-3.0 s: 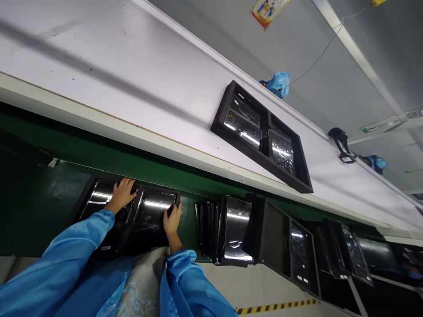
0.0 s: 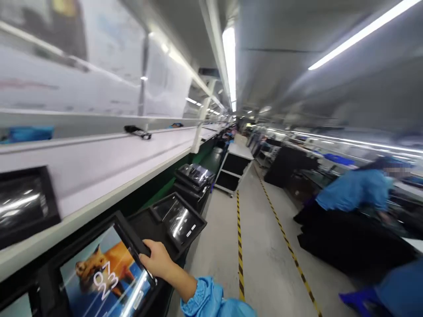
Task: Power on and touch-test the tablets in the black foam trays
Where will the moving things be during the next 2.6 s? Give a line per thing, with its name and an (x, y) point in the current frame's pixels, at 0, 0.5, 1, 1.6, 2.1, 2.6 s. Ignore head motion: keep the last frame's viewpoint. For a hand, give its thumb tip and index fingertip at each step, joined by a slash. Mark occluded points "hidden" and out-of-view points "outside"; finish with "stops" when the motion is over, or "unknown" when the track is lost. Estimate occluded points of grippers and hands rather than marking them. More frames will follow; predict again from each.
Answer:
black foam tray with two fox-wallpaper tablets: (56, 286) (166, 231) (167, 221) (154, 216) stops
right hand: (143, 256)/(140, 254) (196, 205)/(195, 203) (125, 283)/(119, 280) outside outside outside

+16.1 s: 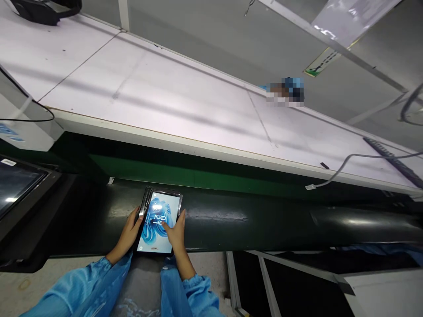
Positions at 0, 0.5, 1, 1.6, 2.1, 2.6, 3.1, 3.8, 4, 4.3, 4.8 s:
black tablet with blue swirl wallpaper: (159, 222) (158, 223) (159, 222) (156, 214) (157, 215) stops
left hand: (140, 215)/(139, 206) (179, 256)/(188, 245) (156, 181)/(156, 185) (118, 218)/(127, 218) (128, 216)/(128, 206) (129, 199)/(138, 203) (132, 215)/(130, 205) (132, 208)/(130, 198) stops
right hand: (164, 221)/(183, 209) (184, 225)/(177, 224) (179, 242)/(162, 241) (192, 194)/(181, 197) (193, 223)/(185, 218) (185, 216)/(183, 208) (186, 217)/(183, 211) (181, 219)/(186, 207) (180, 222)/(186, 207) stops

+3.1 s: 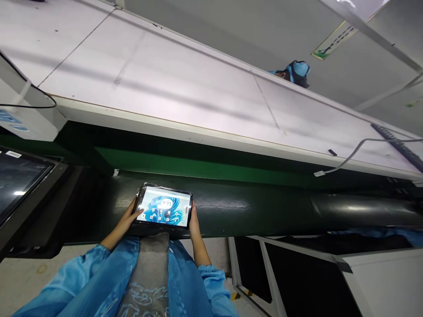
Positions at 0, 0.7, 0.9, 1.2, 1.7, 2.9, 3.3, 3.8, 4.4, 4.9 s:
left hand: (141, 205)/(139, 196) (140, 199)/(138, 189) (141, 199)/(138, 190) (142, 198)/(139, 190) (141, 197)/(140, 190) (142, 192)/(140, 188) (143, 194)/(140, 189) stops
right hand: (194, 206)/(191, 200) (189, 208)/(193, 196) (188, 211)/(193, 197) (189, 214)/(192, 197) (187, 214)/(192, 197) (187, 211)/(192, 197) (172, 208)/(168, 202) (170, 210)/(166, 201) (195, 203)/(201, 196) (186, 207)/(193, 199)

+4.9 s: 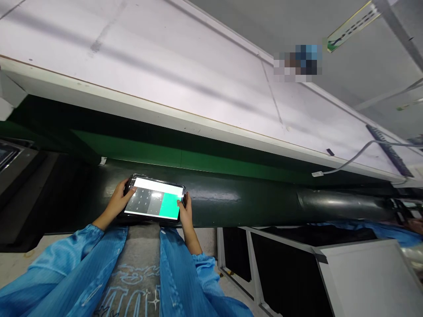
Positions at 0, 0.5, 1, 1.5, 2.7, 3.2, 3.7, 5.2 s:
left hand: (135, 187)/(130, 179) (134, 187)/(130, 179) (134, 186)/(130, 179) (133, 186)/(130, 179) (129, 184)/(130, 180) (128, 191)/(128, 186) (131, 196)/(130, 192) (124, 198)/(127, 192)
right hand: (178, 201)/(186, 192) (170, 189)/(186, 179) (176, 207)/(183, 191) (176, 208)/(183, 192) (176, 209)/(183, 191) (186, 199)/(183, 194) (184, 203)/(178, 195) (182, 205)/(181, 197)

